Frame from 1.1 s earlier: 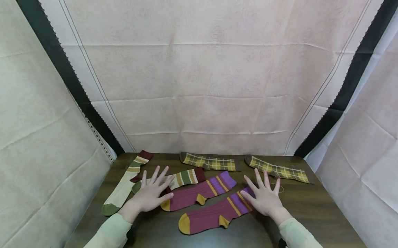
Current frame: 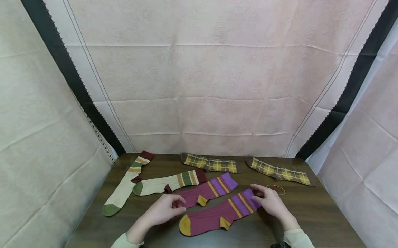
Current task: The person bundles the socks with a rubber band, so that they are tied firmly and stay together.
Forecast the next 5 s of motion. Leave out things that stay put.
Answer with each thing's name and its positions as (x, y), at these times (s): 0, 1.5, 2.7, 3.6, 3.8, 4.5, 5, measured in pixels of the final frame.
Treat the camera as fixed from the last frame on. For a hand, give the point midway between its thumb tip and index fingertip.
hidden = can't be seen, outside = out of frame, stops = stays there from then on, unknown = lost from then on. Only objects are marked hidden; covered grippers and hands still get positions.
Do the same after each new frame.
left hand: (185, 208) (182, 217) (181, 209) (180, 211) (180, 211) (180, 210) (165, 191)
right hand: (249, 191) (252, 197) (255, 210) (255, 211) (255, 211) (254, 211) (260, 199)

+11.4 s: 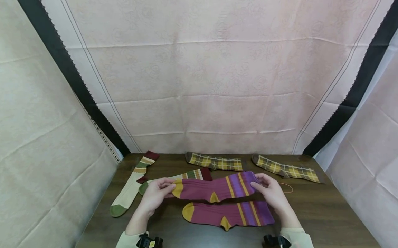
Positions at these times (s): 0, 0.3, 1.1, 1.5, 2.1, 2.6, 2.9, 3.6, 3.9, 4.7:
maroon sock with purple cuff and yellow toe: (215, 189) (222, 196) (229, 211) stops
left hand: (174, 183) (180, 187) (188, 198) (187, 200) (186, 205) (186, 203) (185, 203) (185, 207) stops
right hand: (250, 180) (259, 186) (266, 198) (266, 200) (262, 207) (264, 208) (264, 208) (265, 209) (265, 208) (263, 206)

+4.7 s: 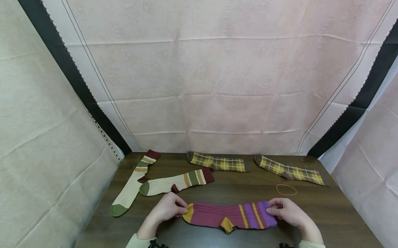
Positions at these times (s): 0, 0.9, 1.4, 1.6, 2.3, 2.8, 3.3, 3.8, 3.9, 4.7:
maroon sock with purple cuff and yellow toe: (229, 215) (222, 207) (220, 206) stops
left hand: (186, 210) (181, 201) (179, 199) (179, 199) (178, 198) (179, 197) (175, 194) (159, 188) (157, 187) (142, 183)
right hand: (265, 208) (257, 197) (256, 199) (257, 200) (258, 201) (259, 199) (255, 187) (224, 186) (221, 187) (207, 184)

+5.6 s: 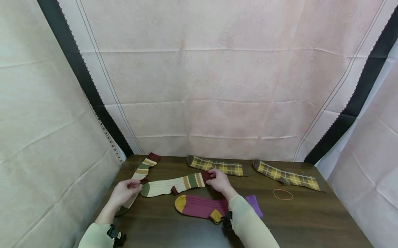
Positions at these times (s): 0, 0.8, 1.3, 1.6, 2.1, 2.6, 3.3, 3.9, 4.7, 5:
cream striped sock with green toe: (176, 184) (175, 185) (176, 187) (176, 187) (175, 189) (175, 189) (175, 189) (175, 188) (180, 178) (185, 180)
left hand: (139, 186) (142, 190) (142, 192) (142, 192) (138, 188) (141, 186) (141, 188) (142, 183) (145, 173) (150, 174)
right hand: (206, 177) (206, 178) (207, 181) (207, 183) (207, 182) (207, 183) (207, 183) (207, 181) (214, 174) (218, 174)

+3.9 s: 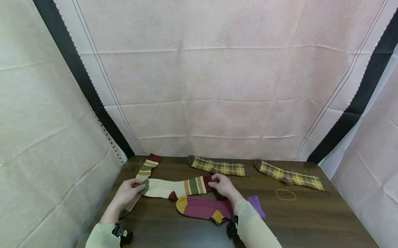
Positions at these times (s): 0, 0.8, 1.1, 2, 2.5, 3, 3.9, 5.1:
cream striped sock with green toe: (176, 189) (181, 179) (186, 181) (204, 194) (213, 202) (217, 207) (218, 210) (218, 210)
left hand: (143, 185) (146, 174) (150, 175) (168, 182) (177, 189) (182, 194) (181, 199) (180, 203)
right hand: (209, 182) (215, 174) (220, 175) (243, 187) (252, 193) (256, 196) (255, 202) (254, 201)

